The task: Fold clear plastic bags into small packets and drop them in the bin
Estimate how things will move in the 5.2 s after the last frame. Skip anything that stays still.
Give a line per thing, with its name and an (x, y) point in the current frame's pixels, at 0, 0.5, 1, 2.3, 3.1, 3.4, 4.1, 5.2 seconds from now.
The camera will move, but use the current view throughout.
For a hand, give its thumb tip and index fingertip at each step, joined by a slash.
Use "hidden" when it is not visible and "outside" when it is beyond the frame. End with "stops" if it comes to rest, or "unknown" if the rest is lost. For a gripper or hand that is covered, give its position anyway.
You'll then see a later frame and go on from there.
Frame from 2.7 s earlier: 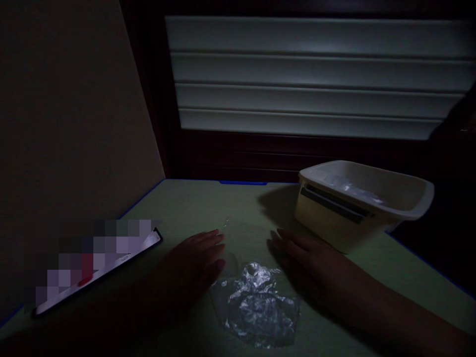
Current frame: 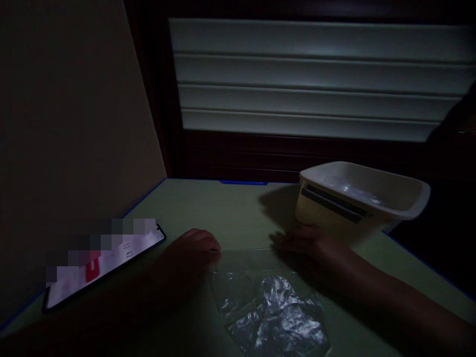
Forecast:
clear plastic bag: (266, 297) (264, 308) (268, 302) (261, 286) (267, 293) (269, 294) (262, 295) (255, 277)
left hand: (209, 259)/(219, 265) (213, 263)/(220, 267) (209, 260)/(219, 266) (218, 252)/(218, 252) (219, 260)/(222, 269) (213, 271)/(219, 284) (209, 276)/(221, 280) (225, 271)/(228, 243)
right hand: (289, 252)/(274, 254) (240, 261)/(236, 262) (301, 245)/(286, 244) (285, 253)/(285, 245) (296, 255)/(294, 260) (300, 260)/(294, 271) (243, 280)/(235, 272) (289, 254)/(289, 259)

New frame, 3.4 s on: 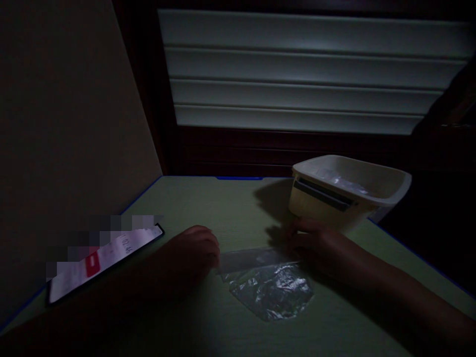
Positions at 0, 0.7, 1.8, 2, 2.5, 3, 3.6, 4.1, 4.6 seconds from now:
clear plastic bag: (265, 281) (258, 282) (252, 266) (250, 263) (249, 263) (249, 267) (245, 266) (245, 264) (246, 262)
left hand: (212, 262)/(218, 274) (208, 267)/(220, 270) (223, 262)/(225, 236) (220, 257)/(218, 258) (219, 257)/(219, 256) (212, 263)/(223, 270) (218, 268)/(226, 270) (205, 288)/(221, 285) (205, 285)/(219, 280)
right hand: (294, 249)/(288, 259) (240, 269)/(232, 263) (283, 243)/(283, 248) (279, 242)/(281, 241) (276, 258)/(275, 248) (289, 259)/(274, 262) (269, 352)/(243, 273) (262, 290)/(244, 255) (234, 277)/(225, 264)

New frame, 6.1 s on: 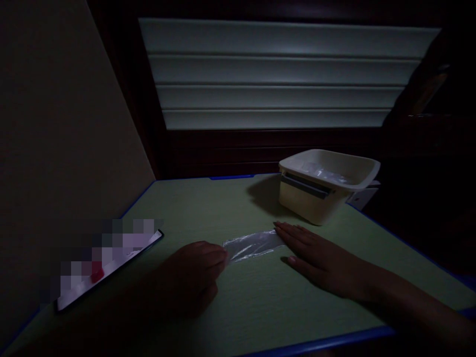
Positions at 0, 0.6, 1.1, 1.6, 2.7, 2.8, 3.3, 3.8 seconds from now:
clear plastic bag: (251, 246) (247, 243) (246, 243) (244, 242) (236, 244) (236, 244) (235, 238) (235, 236)
left hand: (210, 276)/(230, 267) (221, 278)/(236, 265) (224, 280)/(235, 269) (226, 280)/(232, 270) (217, 265)/(236, 262) (217, 265)/(237, 261) (225, 262)/(235, 253) (227, 253)/(227, 260)
right hand: (287, 262)/(274, 230) (235, 295)/(230, 246) (266, 273)/(257, 236) (278, 247)/(271, 234) (254, 257)/(244, 257) (253, 259)/(248, 261) (257, 248)/(251, 255) (244, 251)/(249, 259)

